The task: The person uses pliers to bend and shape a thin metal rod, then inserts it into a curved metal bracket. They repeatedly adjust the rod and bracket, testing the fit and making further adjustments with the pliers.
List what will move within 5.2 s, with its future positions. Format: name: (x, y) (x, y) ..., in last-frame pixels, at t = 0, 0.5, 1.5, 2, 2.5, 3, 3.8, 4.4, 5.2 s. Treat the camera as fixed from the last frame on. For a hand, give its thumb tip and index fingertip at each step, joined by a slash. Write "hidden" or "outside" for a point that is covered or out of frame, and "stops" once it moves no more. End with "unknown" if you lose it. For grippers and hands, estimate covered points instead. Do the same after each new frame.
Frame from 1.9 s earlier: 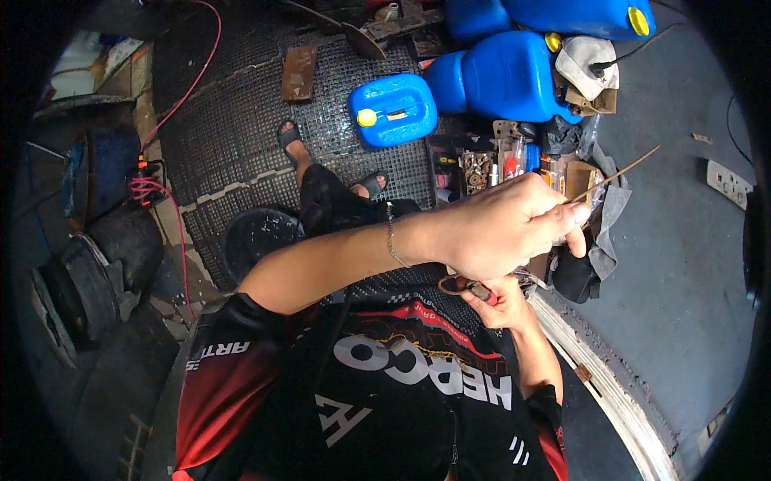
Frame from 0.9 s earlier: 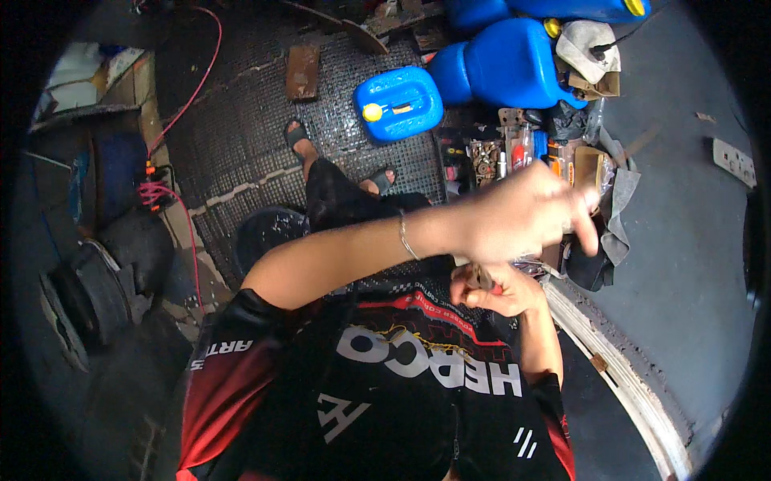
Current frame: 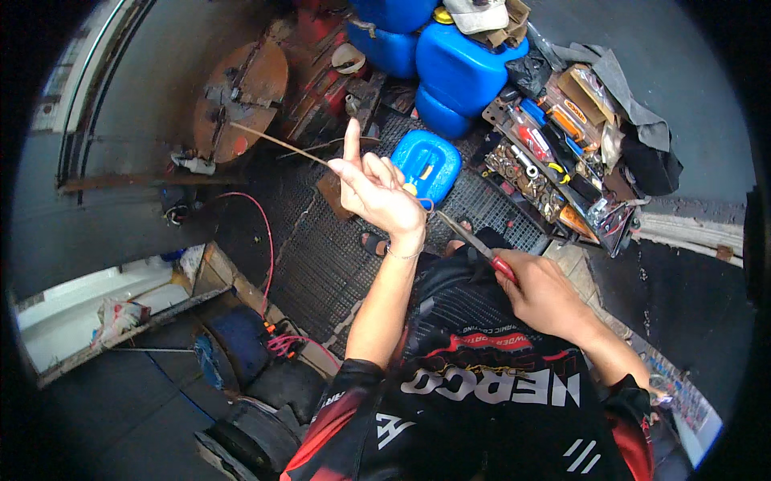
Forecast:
thin metal rod with looped end: (330, 166) (346, 157) (366, 168) (376, 116) (410, 104) (510, 121) (615, 199) (613, 241) (335, 118)
red-handled needle-nose pliers: (492, 257) (477, 236) (458, 247) (492, 238) (511, 232) (513, 251) (536, 267) (516, 310) (512, 226)
left hand: (329, 160)/(353, 121) (356, 151)/(369, 114) (392, 172)/(402, 130) (370, 123)/(431, 115) (393, 111)/(467, 115) (492, 135)/(552, 197) (600, 229)/(574, 301) (601, 274)/(569, 331) (336, 117)/(379, 101)
right hand: (507, 278)/(500, 254) (502, 258)/(502, 226) (472, 263)/(476, 255) (513, 248)/(493, 220) (523, 238)/(494, 209) (512, 258)/(503, 238) (530, 274)/(525, 263) (511, 336)/(510, 330) (514, 241)/(516, 228)

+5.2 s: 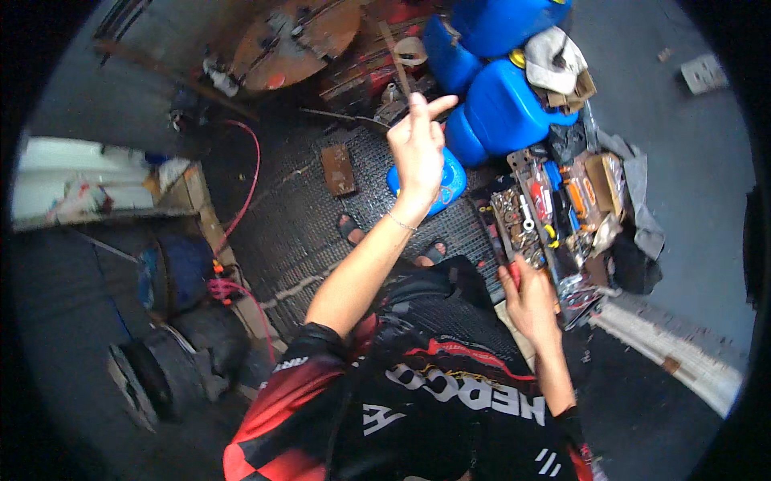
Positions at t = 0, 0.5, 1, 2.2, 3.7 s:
thin metal rod with looped end: (408, 96) (403, 101) (383, 93) (452, 122) (530, 147)
red-handled needle-nose pliers: (507, 261) (497, 233) (481, 212) (460, 218) (531, 244)
left hand: (414, 95)/(450, 102) (406, 98)/(444, 96) (386, 86)/(416, 84) (471, 129)/(478, 118) (535, 153)/(549, 185)
right hand: (505, 274)/(510, 264) (517, 255)/(523, 222) (501, 231)/(512, 208) (468, 230)/(471, 229) (517, 244)/(504, 246)

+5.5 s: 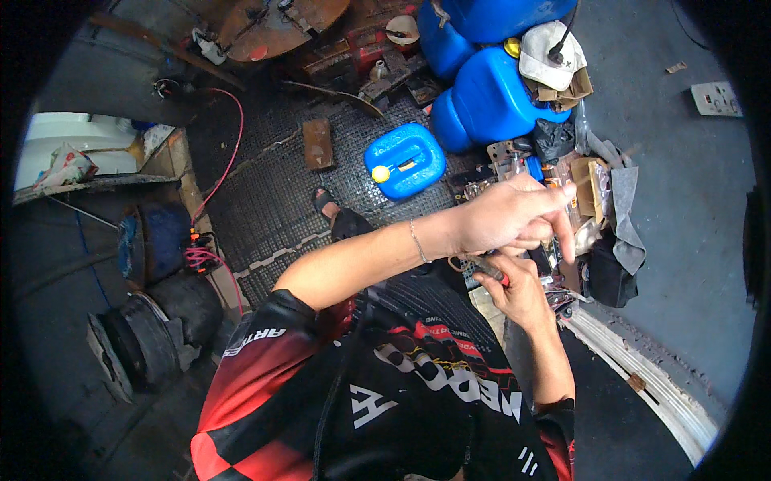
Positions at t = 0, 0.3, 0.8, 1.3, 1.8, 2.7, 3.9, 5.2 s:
thin metal rod with looped end: (571, 189) (578, 203) (589, 206) (590, 194) (478, 84) (492, 131) (480, 111) (466, 189)
red-handled needle-nose pliers: (494, 273) (487, 286) (477, 292) (475, 288) (521, 247) (500, 256) (510, 233) (498, 230)
left hand: (568, 186)/(565, 259) (579, 204)/(553, 278) (600, 209)/(555, 275) (599, 188)/(562, 255) (485, 86)/(514, 135) (502, 158)/(513, 193) (480, 114)/(511, 156) (447, 204)/(438, 148)
right hand: (476, 283)/(482, 268) (463, 296)/(461, 272) (447, 311)/(453, 309) (453, 316)/(448, 316) (496, 246)/(487, 252) (478, 240)/(466, 253) (480, 232)/(466, 229) (502, 240)/(507, 212)

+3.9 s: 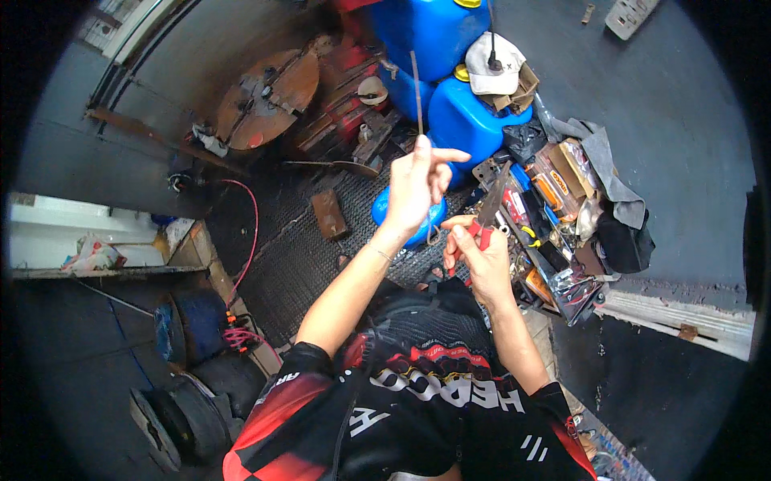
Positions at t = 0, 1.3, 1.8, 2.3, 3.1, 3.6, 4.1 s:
thin metal rod with looped end: (420, 132) (434, 197) (460, 208) (497, 208) (468, 258) (441, 227) (407, 257)
red-handled needle-nose pliers: (483, 220) (484, 228) (468, 227) (446, 228) (448, 312) (448, 318) (449, 324)
left hand: (417, 134)/(461, 158) (420, 212)/(405, 173) (414, 209)/(417, 188) (381, 189)/(391, 182) (433, 266)/(460, 259) (419, 262)/(448, 236) (410, 244)/(430, 228)
right hand: (456, 227)/(446, 230) (490, 236)/(485, 210) (480, 237)/(479, 221) (452, 240)/(454, 229) (460, 312)/(465, 301) (465, 313)/(466, 307) (464, 323)/(463, 313)

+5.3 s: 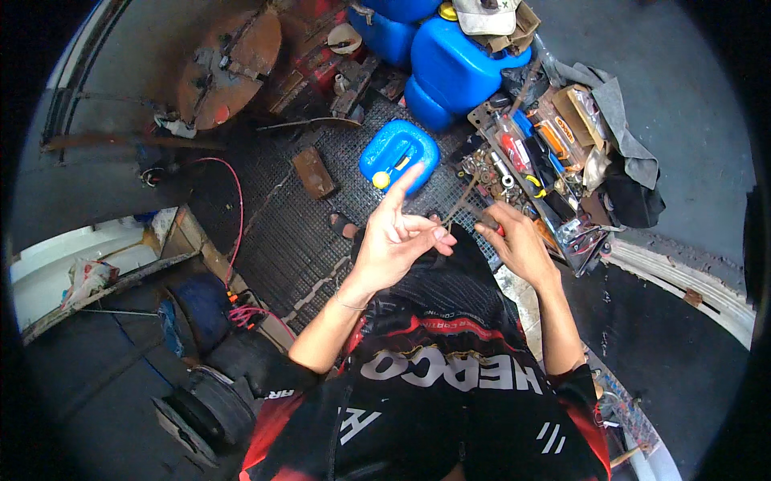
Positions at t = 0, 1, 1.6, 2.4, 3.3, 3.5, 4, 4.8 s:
thin metal rod with looped end: (481, 172) (467, 141) (420, 207) (412, 224) (423, 248) (409, 238) (438, 216) (553, 347)
red-handled needle-nose pliers: (488, 221) (478, 235) (467, 300) (465, 306) (462, 283) (456, 271) (579, 239) (577, 238)
left hand: (441, 228)/(419, 170) (435, 221)/(403, 174) (446, 249)/(446, 225) (444, 250)/(438, 238) (429, 211)/(410, 171) (421, 206)/(397, 166) (446, 233)/(432, 192) (544, 340)/(554, 333)
right hand: (481, 228)/(492, 223) (478, 246)/(495, 247) (476, 305)/(482, 296) (477, 310)/(482, 301) (462, 290)/(471, 284) (466, 281)/(470, 269) (552, 244)/(562, 248) (571, 359)/(562, 353)

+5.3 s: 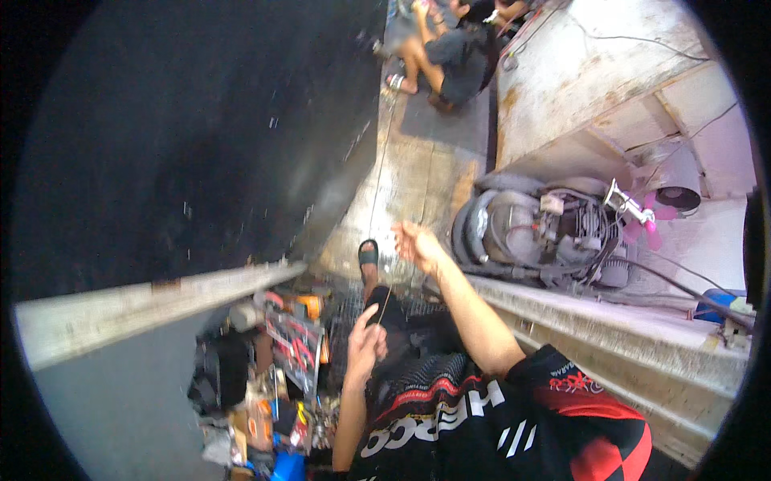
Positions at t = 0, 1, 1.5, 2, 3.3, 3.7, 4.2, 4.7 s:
thin metal rod with looped end: (390, 283) (539, 98) (538, 93) (526, 47) hidden hidden hidden outside
left hand: (381, 326)/(375, 307) outside outside unknown
right hand: (406, 222)/(395, 231) (547, 87)/(538, 87) (545, 82)/(535, 85) (537, 43)/(528, 43) (530, 107)/(519, 101) (531, 120)/(520, 114) (525, 78)/(517, 77) outside

